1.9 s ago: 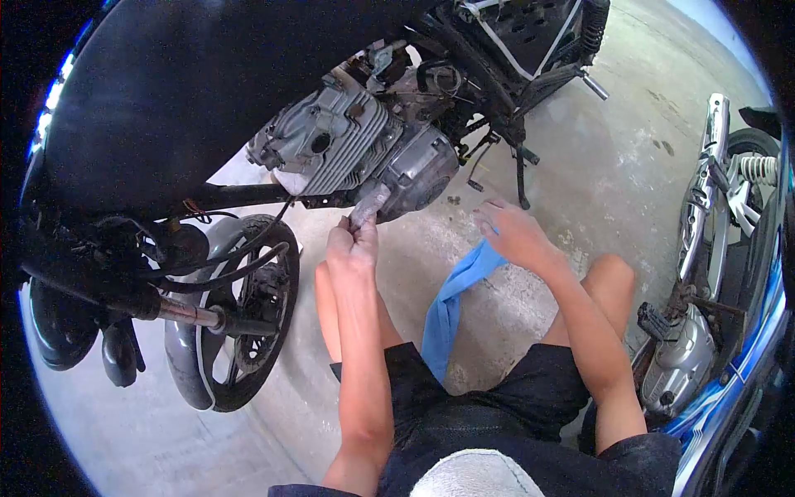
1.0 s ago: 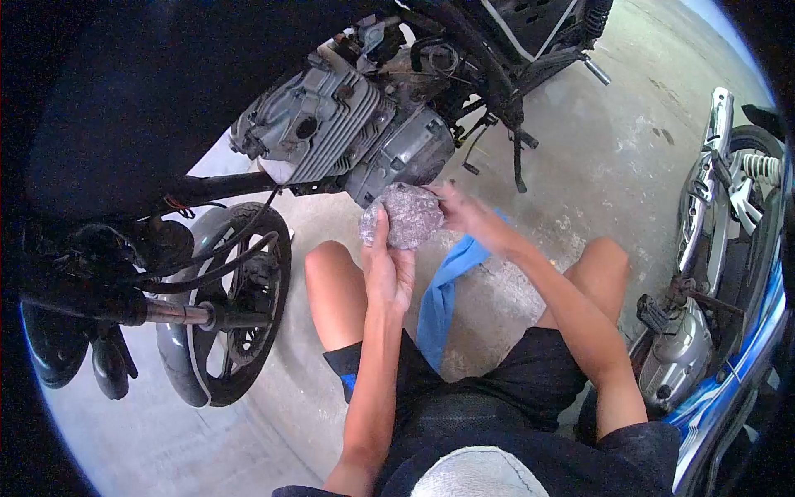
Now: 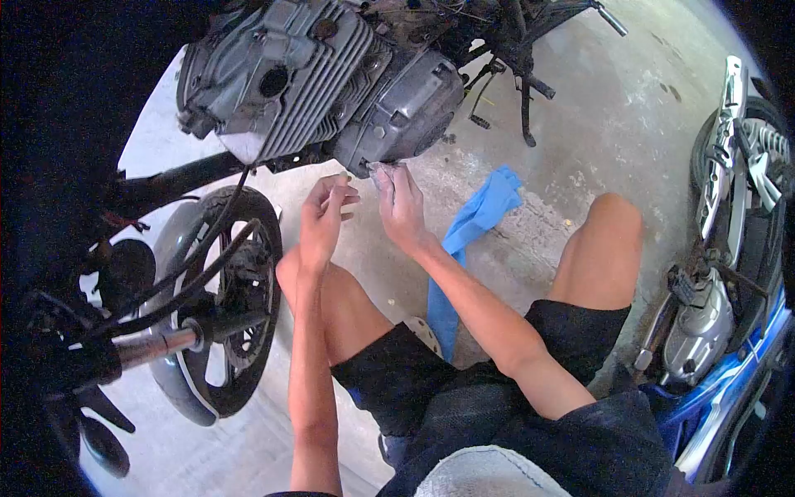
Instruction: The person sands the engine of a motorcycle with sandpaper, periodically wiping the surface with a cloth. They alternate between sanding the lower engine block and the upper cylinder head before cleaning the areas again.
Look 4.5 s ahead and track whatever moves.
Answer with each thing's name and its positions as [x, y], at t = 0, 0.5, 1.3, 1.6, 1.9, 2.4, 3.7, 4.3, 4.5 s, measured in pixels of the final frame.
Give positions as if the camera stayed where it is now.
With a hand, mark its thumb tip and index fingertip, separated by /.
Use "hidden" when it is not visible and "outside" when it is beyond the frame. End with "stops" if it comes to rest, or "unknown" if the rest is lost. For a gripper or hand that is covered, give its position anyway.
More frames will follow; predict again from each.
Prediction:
purple sandpaper disc: [385, 181] [385, 182] [379, 176] [374, 177] [375, 177] [374, 176] [378, 175] [373, 174] [365, 176]
left hand: [340, 182]/[348, 180] [347, 175]/[355, 176] [366, 182]/[375, 187] [361, 187]/[371, 191] [371, 192]/[377, 189] [372, 198]/[362, 185] [354, 193]/[356, 182] [342, 188]/[349, 178] [341, 188]/[348, 180]

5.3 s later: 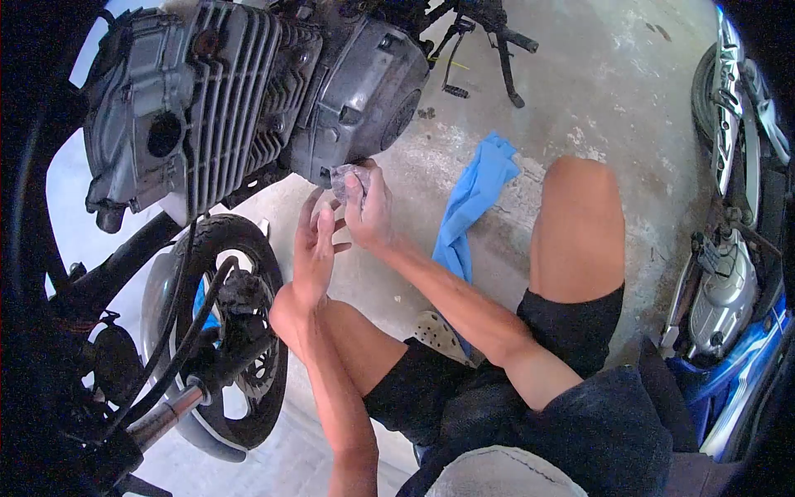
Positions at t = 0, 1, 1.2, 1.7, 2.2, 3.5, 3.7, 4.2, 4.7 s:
purple sandpaper disc: [347, 183] [349, 189] [359, 197] [383, 230] [367, 240] [388, 252] [387, 249] [365, 234] [351, 201]
left hand: [321, 207]/[320, 189] [336, 200]/[327, 194] [348, 217]/[357, 210] [370, 233]/[374, 212] [377, 233]/[360, 233] [399, 238]/[375, 233] [396, 243]/[372, 235] [363, 227]/[354, 221] [329, 199]/[336, 188]
right hand: [348, 178]/[353, 165] [374, 165]/[358, 170] [374, 177]/[360, 185] [403, 215]/[394, 206] [401, 218]/[399, 182] [411, 222]/[411, 146] [401, 240]/[404, 175] [384, 204]/[376, 204] [377, 149]/[347, 155]

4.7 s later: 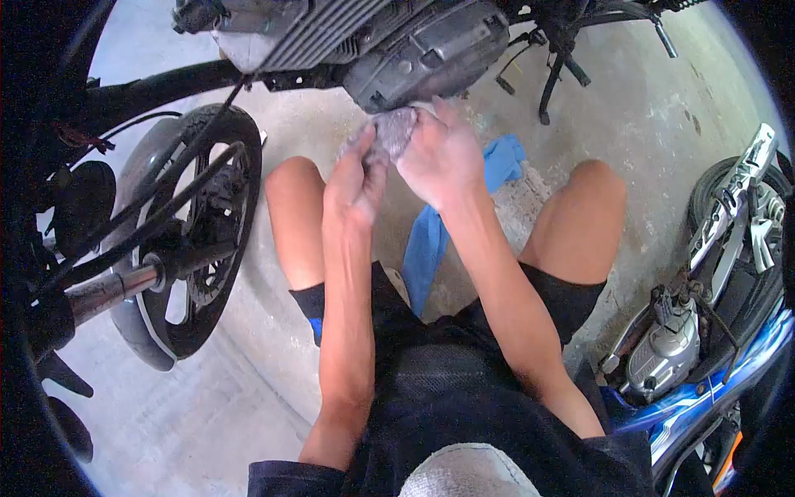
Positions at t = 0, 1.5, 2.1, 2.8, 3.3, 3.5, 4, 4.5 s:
left hand: [365, 124]/[375, 117] [371, 122]/[380, 115] [373, 118]/[382, 108] [375, 122]/[379, 110] [369, 123]/[381, 116] [372, 124]/[388, 116] [369, 116]/[379, 107] [367, 111]/[378, 100]
right hand: [434, 98]/[408, 91] [410, 102]/[410, 110] [408, 106]/[403, 113] [398, 119]/[394, 120] [397, 105]/[397, 111] [400, 107]/[393, 118] [394, 100]/[389, 110] [395, 95]/[387, 104]

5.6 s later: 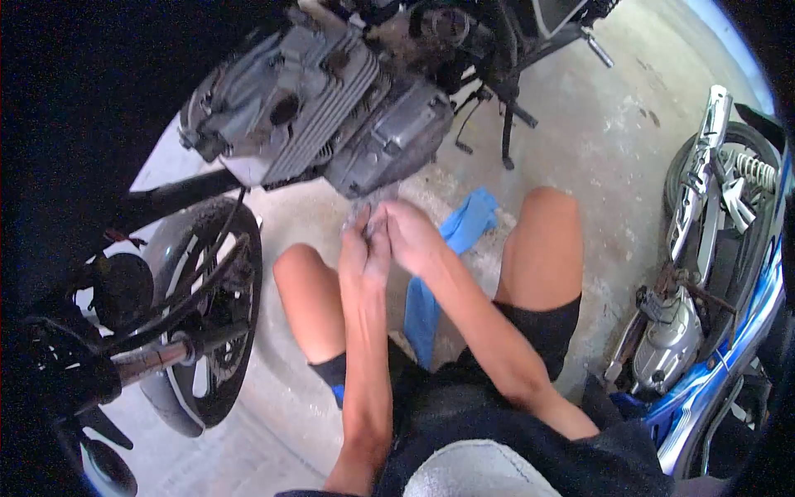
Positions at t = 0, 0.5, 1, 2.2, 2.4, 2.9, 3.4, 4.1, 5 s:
purple sandpaper disc: [371, 209] [363, 210] [361, 213] [404, 226] [416, 251] [369, 196] [384, 200] [375, 203] [372, 200]
left hand: [366, 208]/[370, 197] [360, 208]/[363, 197] [355, 217]/[357, 205] [366, 230]/[358, 215] [414, 237]/[417, 230] [334, 209]/[332, 194] [340, 212]/[342, 206] [326, 205]/[328, 199] [335, 208]/[333, 197]
right hand: [379, 211]/[377, 212] [368, 212]/[365, 210] [370, 219]/[366, 214] [403, 230]/[398, 217] [418, 233]/[411, 225] [371, 195]/[377, 185] [376, 202]/[383, 193] [376, 201]/[377, 193] [377, 192]/[380, 183]

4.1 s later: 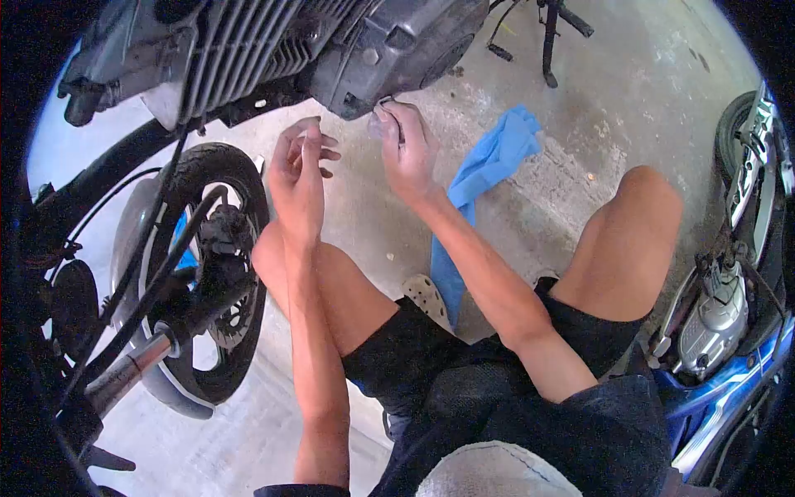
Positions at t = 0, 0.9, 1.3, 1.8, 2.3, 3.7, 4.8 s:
left hand: [313, 131]/[319, 123] [321, 133]/[321, 118] [323, 128]/[317, 115] [316, 125]/[309, 111] [310, 126]/[301, 113] stops
right hand: [385, 119]/[385, 108] [385, 106]/[387, 93] [386, 112]/[386, 96] [385, 113]/[388, 96] [385, 107]/[388, 93] [375, 113]/[382, 95] [369, 121]/[378, 111]

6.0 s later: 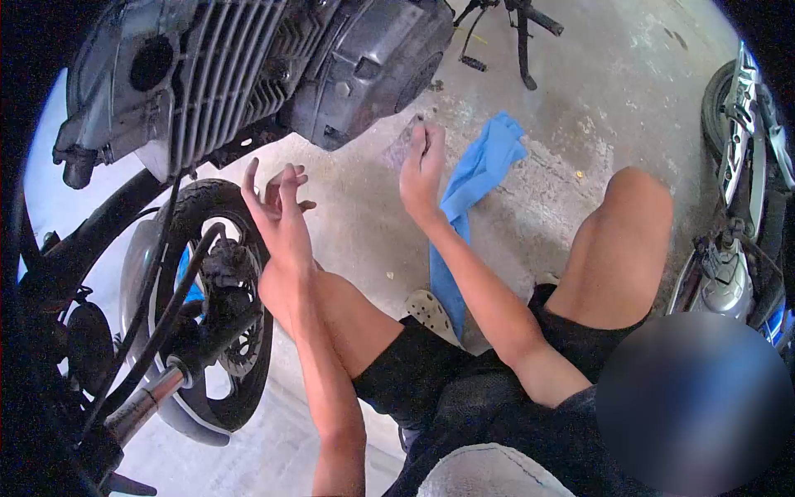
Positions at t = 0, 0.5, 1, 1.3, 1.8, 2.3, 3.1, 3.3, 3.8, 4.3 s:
purple sandpaper disc: [402, 143] [354, 152] [363, 129] [361, 137] [347, 153] [349, 154] [360, 151] [359, 156] [351, 158] [440, 96]
left hand: [287, 172]/[260, 161] [283, 170]/[258, 162] [267, 170]/[261, 159] [264, 168]/[259, 158] [269, 170]/[264, 157] [270, 171]/[264, 157] [266, 163]/[263, 153] [264, 162]/[260, 153] [269, 164]/[266, 152] [263, 169]/[258, 156]
right hand: [416, 131]/[409, 134] [389, 124]/[372, 124] [370, 129]/[362, 121] [375, 122]/[362, 112] [372, 107]/[353, 89] [366, 104]/[348, 85] [371, 110]/[354, 96] [378, 127]/[362, 113] [362, 114]/[353, 106] [478, 43]/[459, 51]

